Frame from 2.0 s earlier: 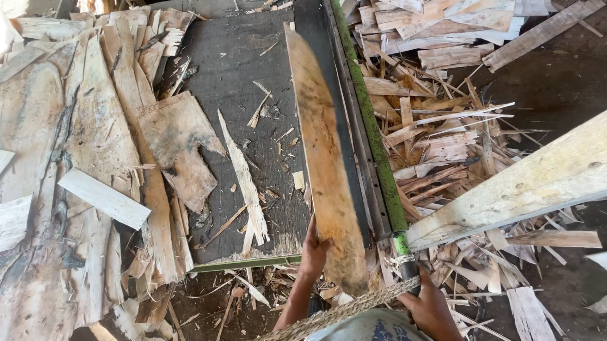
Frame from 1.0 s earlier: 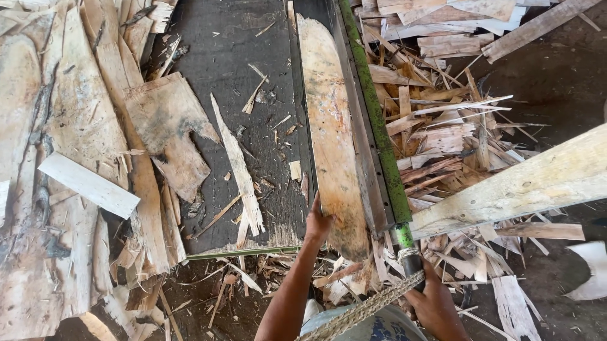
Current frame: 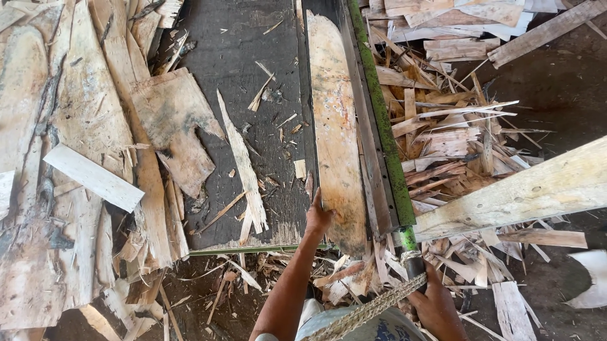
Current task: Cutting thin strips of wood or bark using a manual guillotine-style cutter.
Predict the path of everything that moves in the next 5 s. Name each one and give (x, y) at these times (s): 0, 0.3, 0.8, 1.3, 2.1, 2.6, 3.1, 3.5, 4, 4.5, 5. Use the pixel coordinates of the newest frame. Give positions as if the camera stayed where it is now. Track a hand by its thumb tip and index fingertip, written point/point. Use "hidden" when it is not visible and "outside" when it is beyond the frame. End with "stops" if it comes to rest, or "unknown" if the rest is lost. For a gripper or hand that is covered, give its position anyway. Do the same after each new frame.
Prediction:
long wood veneer strip with a curved tip: (336, 133) (336, 132) (338, 132) (338, 130) (332, 135) (328, 130) (333, 142) (330, 161) (331, 162) (324, 166) (325, 165)
green cutter blade arm with handle: (383, 142) (384, 144) (385, 144) (387, 145) (371, 150) (376, 137) (383, 142) (383, 145) (381, 149) stops
left hand: (335, 210)/(316, 187) (336, 212)/(317, 188) (337, 211)/(318, 188) (337, 210)/(318, 187) (330, 217)/(313, 194) (328, 193)/(322, 188) (328, 198)/(325, 194) (333, 225)/(334, 222) (332, 242)/(332, 240) (321, 248)/(322, 244) (326, 247)/(327, 244)
right hand: (405, 287)/(418, 261) (409, 288)/(421, 263) (407, 291)/(421, 263) (402, 285)/(416, 265) (386, 293)/(397, 273) (398, 285)/(406, 265) (401, 284)/(412, 260) (403, 289)/(414, 265) (400, 289)/(416, 254) (405, 294)/(416, 264) (405, 296)/(412, 270)

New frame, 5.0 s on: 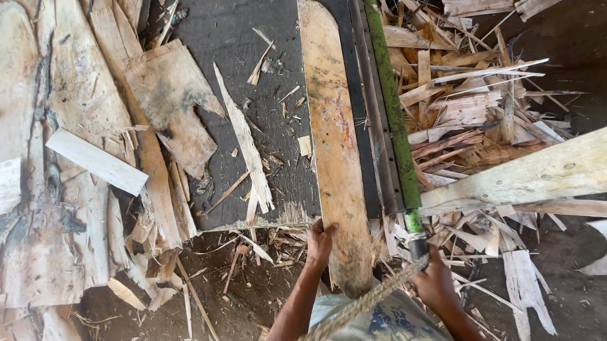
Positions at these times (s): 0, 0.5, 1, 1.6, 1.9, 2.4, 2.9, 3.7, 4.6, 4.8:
long wood veneer strip with a curved tip: (334, 142) (307, 155) (304, 152) (197, 115) (221, 177) (210, 175) (207, 175) (254, 121) (242, 143) (234, 164)
green cutter blade arm with handle: (394, 125) (389, 123) (399, 119) (401, 120) (401, 123) (409, 126) (383, 142) (390, 117) stops
left hand: (336, 225)/(337, 222) (320, 232)/(319, 227) (313, 187)/(308, 185) (302, 160)/(295, 158) (293, 174)/(297, 174) (297, 169)/(295, 171) (295, 169)/(295, 170) (289, 190)/(286, 184) (182, 208)/(189, 199) (248, 195)/(253, 193)
right hand: (416, 272)/(424, 246) (409, 270)/(420, 243) (417, 269)/(428, 244) (422, 267)/(429, 241) (418, 265)/(430, 241) (434, 273)/(441, 246) (388, 267)/(398, 257) (410, 267)/(425, 239) (415, 265)/(426, 241) (413, 263)/(425, 235)

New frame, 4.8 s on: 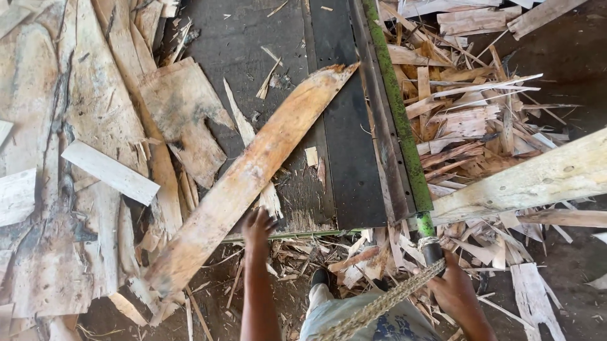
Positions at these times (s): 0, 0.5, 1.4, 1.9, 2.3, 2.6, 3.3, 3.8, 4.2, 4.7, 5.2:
long wood veneer strip with a curved tip: (247, 178) (244, 182) (208, 167) (229, 161) (240, 169) (238, 170) (271, 175) (261, 172) (258, 202) (103, 252) outside
green cutter blade arm with handle: (401, 131) (402, 128) (401, 130) (425, 126) (400, 136) (405, 136) (389, 145) (385, 140) (374, 123) hidden hidden
left hand: (261, 209)/(266, 207) (261, 173)/(269, 173) (241, 175)/(242, 171) (251, 168)/(250, 167) (254, 176)/(257, 176) (246, 180)/(248, 179) (283, 239)/(276, 237) (306, 237)/(310, 239) (298, 297)/(297, 287) outside/(181, 328) outside
right hand: (427, 277)/(439, 249) (417, 269)/(438, 258) (417, 273)/(435, 256) (462, 271)/(466, 238) (419, 272)/(426, 263) (424, 270)/(435, 257) (419, 271)/(419, 256) (435, 278)/(420, 263) (342, 296)/(337, 286) (250, 299)/(249, 289) outside

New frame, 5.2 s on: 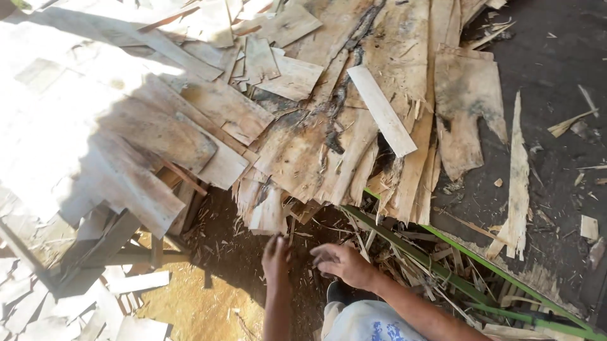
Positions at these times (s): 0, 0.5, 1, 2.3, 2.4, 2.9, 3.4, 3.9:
small white rectangular veneer strip: (381, 111) (381, 111) (386, 120) (172, 49) stops
short pale rectangular veneer piece: (292, 78) (292, 78) (292, 78) (292, 78) (292, 78) (310, 88) (317, 99) (318, 94)
left hand: (279, 239)/(278, 234) (373, 219)/(367, 210) (400, 163)/(394, 163) (297, 175)/(286, 167) (300, 186)/(290, 180) (304, 152)/(300, 154) (312, 172)/(307, 166) (310, 177)/(306, 170)
right hand: (320, 268)/(312, 255) (400, 255)/(402, 243) (421, 253)/(420, 244) (339, 137)/(340, 131) (338, 130)/(343, 124) (332, 125)/(337, 128) (340, 131)/(353, 127) (345, 116)/(348, 118)

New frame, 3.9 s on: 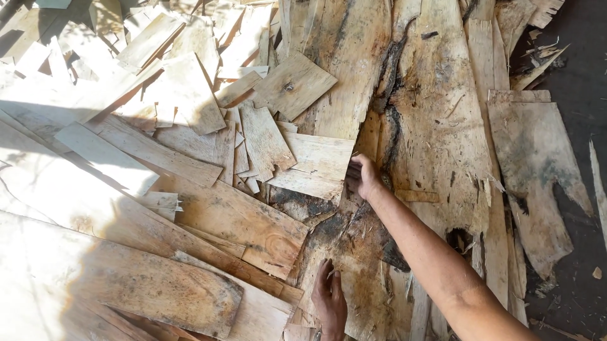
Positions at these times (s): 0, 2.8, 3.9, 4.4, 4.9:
large tapered veneer sheet: (444, 118) (546, 165) (529, 159) (465, 166) (466, 160)
notched stained veneer piece: (536, 170) hidden (530, 167) (518, 163) (529, 153)
left hand: (333, 272)/(325, 259) (322, 311)/(291, 311) (422, 281)/(395, 254) (359, 284)/(342, 259) (367, 281)/(349, 258)
right hand: (350, 166)/(354, 166) (544, 214)/(544, 210) (508, 230)/(531, 207) (496, 221)/(522, 203) (493, 221)/(502, 196)

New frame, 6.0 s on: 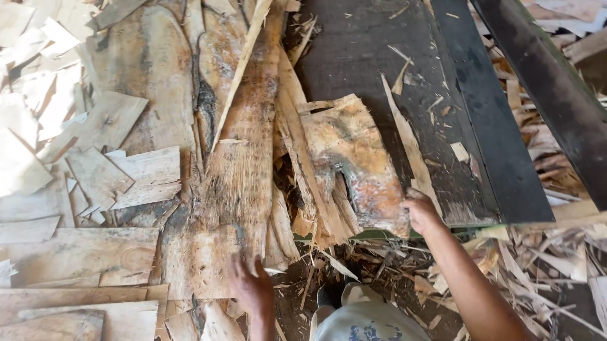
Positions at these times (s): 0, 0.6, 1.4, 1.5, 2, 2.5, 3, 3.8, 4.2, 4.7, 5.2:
green cutter blade arm with handle: (545, 99) (545, 99) (545, 99) (545, 99) (545, 99) (545, 99) (545, 99) (595, 126) (588, 121) (575, 127) (566, 131)
notched stained veneer piece: (353, 161) (386, 170) (418, 261) (415, 263) (431, 249) (446, 239) (457, 238) (428, 182) (437, 169) (421, 155) (421, 158)
left hand: (258, 254)/(242, 249) (381, 236)/(377, 223) (331, 304)/(331, 291) (330, 303)/(330, 290) (351, 278)/(347, 266) (373, 269)/(370, 262) (423, 284)/(419, 282) (380, 188)/(382, 184) (416, 205)/(422, 212) (419, 182)/(400, 180) (415, 185)/(398, 185)
right hand: (404, 203)/(409, 188) (421, 245)/(429, 219) (518, 238)/(509, 233) (506, 249)/(501, 245) (524, 255)/(515, 252) (522, 254)/(523, 248) (525, 244)/(525, 230) outside/(582, 234) (591, 254)/(599, 224) (581, 259)/(584, 237) (571, 256)/(577, 236)

